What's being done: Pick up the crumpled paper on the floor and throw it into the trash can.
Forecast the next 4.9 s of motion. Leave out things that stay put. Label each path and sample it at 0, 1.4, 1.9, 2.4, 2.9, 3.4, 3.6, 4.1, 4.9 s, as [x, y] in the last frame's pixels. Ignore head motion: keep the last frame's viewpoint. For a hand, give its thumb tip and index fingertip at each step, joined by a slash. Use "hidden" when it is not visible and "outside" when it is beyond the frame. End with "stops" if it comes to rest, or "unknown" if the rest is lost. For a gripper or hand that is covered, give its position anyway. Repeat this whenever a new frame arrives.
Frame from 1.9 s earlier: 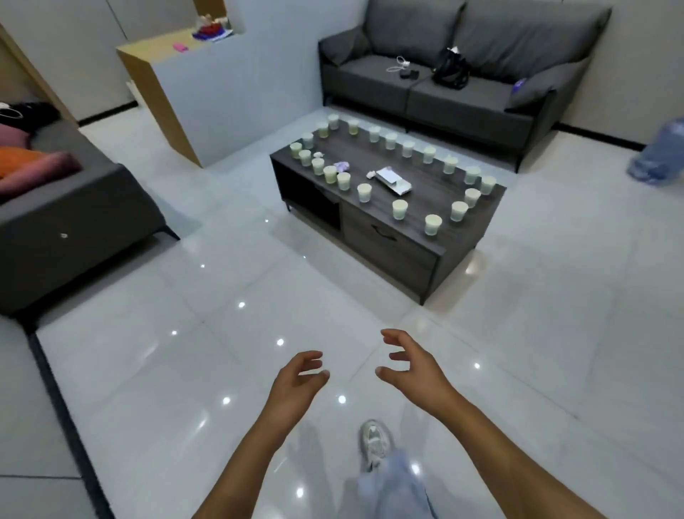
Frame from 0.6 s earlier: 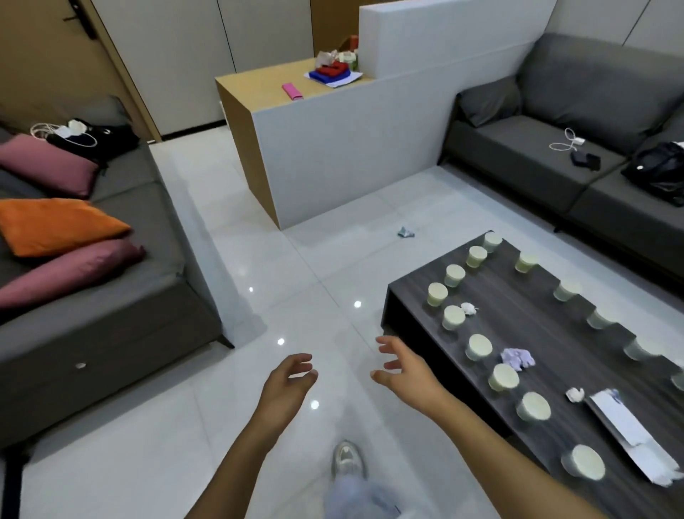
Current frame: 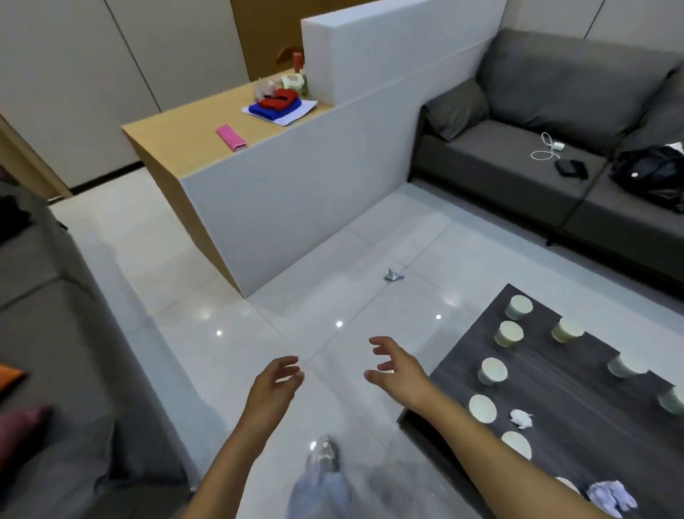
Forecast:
crushed blue-and-white paper cup: [392, 276] [392, 276] [392, 276] [392, 276] [387, 262] [389, 245] [386, 247] [388, 244] [432, 176]
crumpled purple paper: [400, 277] [400, 277] [400, 277] [400, 277] [400, 277] [400, 277] [400, 275] [401, 275] [433, 212]
left hand: [301, 375]/[302, 361] [386, 153]/[390, 153] [388, 207]/[390, 208] [378, 249]/[381, 250] [387, 251]/[387, 252] [393, 245]/[395, 244] [390, 247]/[392, 246] [391, 244]/[394, 243] [434, 174]/[442, 175]
right hand: [366, 369]/[370, 339] [412, 178]/[424, 182] [401, 226]/[410, 231] [386, 268]/[397, 272] [383, 259]/[393, 261] [389, 251]/[401, 249] [400, 268]/[408, 263] [401, 265]/[403, 263] [431, 192]/[439, 191]

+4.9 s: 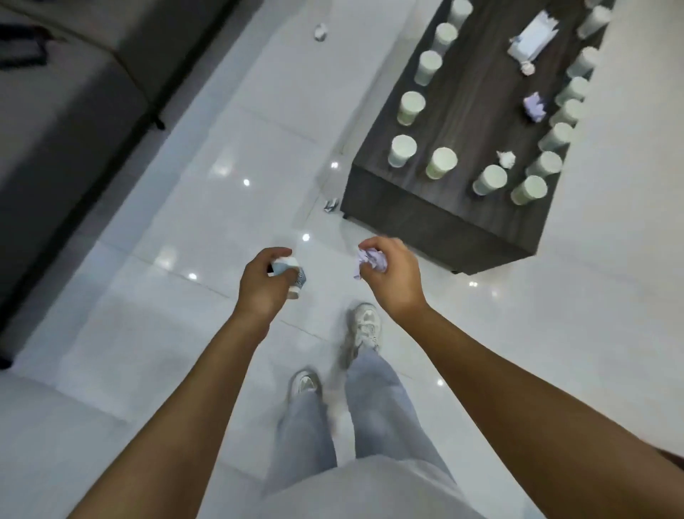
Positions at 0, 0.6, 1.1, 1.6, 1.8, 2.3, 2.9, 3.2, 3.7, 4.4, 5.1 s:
crushed blue-and-white paper cup: [290, 275] [641, 272] outside outside outside outside outside outside outside outside outside
crumpled purple paper: [372, 260] outside outside outside outside outside outside outside outside outside hidden
left hand: [294, 269]/[293, 250] outside outside outside outside outside outside outside outside outside outside
right hand: [366, 266]/[361, 250] outside outside outside outside outside outside outside outside outside outside

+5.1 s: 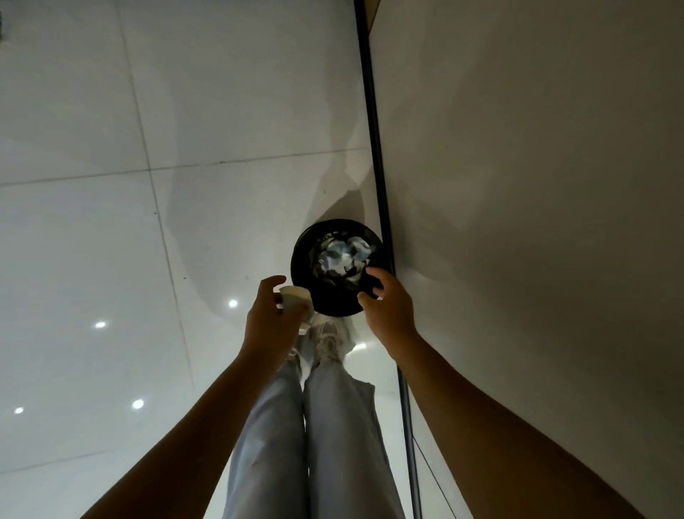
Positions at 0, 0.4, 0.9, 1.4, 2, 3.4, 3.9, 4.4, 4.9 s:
crushed blue-and-white paper cup: [297, 303] [342, 259] [342, 259] hidden hidden hidden hidden hidden hidden
left hand: [302, 303]/[287, 278] [352, 279]/[330, 258] [162, 342]/[146, 300] unknown
right hand: [363, 293]/[367, 265] [384, 277]/[389, 249] [313, 352]/[319, 280] unknown

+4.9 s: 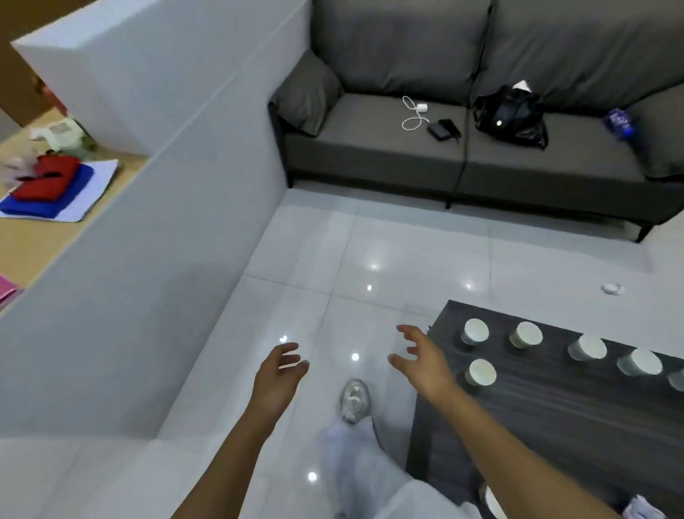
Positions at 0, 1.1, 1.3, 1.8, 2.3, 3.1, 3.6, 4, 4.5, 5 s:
flattened blue-and-white paper cup: hidden [437, 324] [437, 324] [437, 324] [437, 324] [434, 328] [506, 260] [569, 218] [622, 211] [643, 231]
left hand: [305, 363]/[302, 347] [418, 130]/[422, 127] [446, 129]/[452, 127] [515, 142]/[523, 141] [523, 203]/[532, 204] [468, 283]/[471, 286] [506, 257]/[514, 265] [567, 216]/[579, 220] [621, 212]/[630, 212] [642, 232]/[652, 230]
right hand: [389, 354]/[396, 328] [464, 166]/[482, 165] [480, 173]/[499, 175] [526, 194]/[543, 206] [498, 252]/[504, 267] [433, 320]/[442, 330] [500, 254]/[520, 261] [559, 212]/[585, 220] [631, 233]/[651, 240] [644, 257]/[658, 264]

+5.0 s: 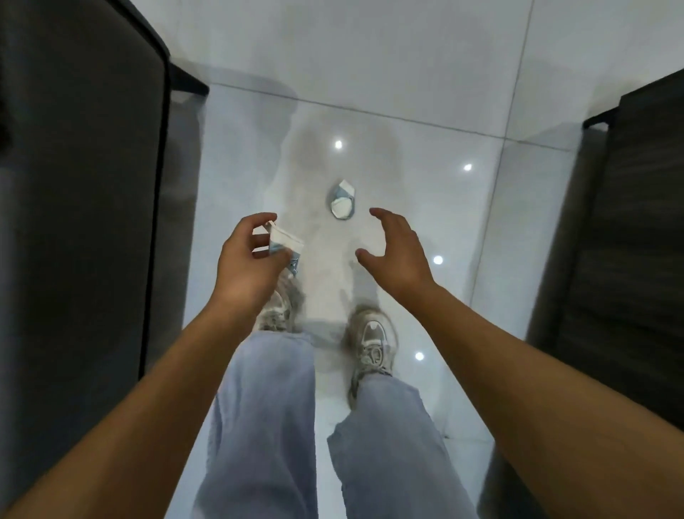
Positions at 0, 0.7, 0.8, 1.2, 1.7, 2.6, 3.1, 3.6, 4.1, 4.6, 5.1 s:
flattened blue-and-white paper cup: [284, 248] [285, 216] [288, 214] [340, 190] hidden hidden hidden hidden hidden hidden hidden
crushed blue-and-white paper cup: [342, 201] [338, 205] [341, 206] [431, 161] hidden hidden hidden hidden hidden hidden hidden
left hand: [289, 251]/[278, 214] [288, 216]/[286, 196] [292, 214]/[289, 193] [351, 190]/[360, 141] unknown
right hand: [360, 247]/[374, 206] [332, 217]/[337, 188] [332, 219]/[340, 188] [402, 177]/[435, 107] unknown

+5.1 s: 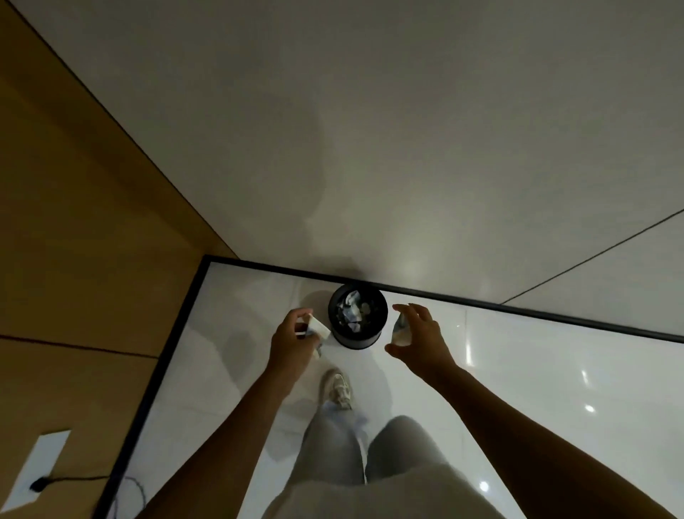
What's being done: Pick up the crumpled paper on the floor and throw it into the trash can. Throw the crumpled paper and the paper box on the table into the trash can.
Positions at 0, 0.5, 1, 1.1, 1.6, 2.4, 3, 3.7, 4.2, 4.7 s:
flattened blue-and-white paper cup: [317, 333] [322, 302] [347, 300] [355, 291] [377, 282] hidden hidden hidden hidden hidden
crushed blue-and-white paper cup: [402, 330] [370, 295] [352, 286] hidden hidden hidden hidden hidden hidden hidden
left hand: [317, 337]/[313, 311] [323, 305]/[321, 288] [347, 301]/[347, 286] [355, 296]/[353, 281] [377, 289]/[379, 276] outside unknown
right hand: [386, 348]/[395, 306] [358, 304]/[374, 276] [372, 305]/[382, 287] [378, 302]/[389, 284] [423, 301]/[435, 282] outside unknown

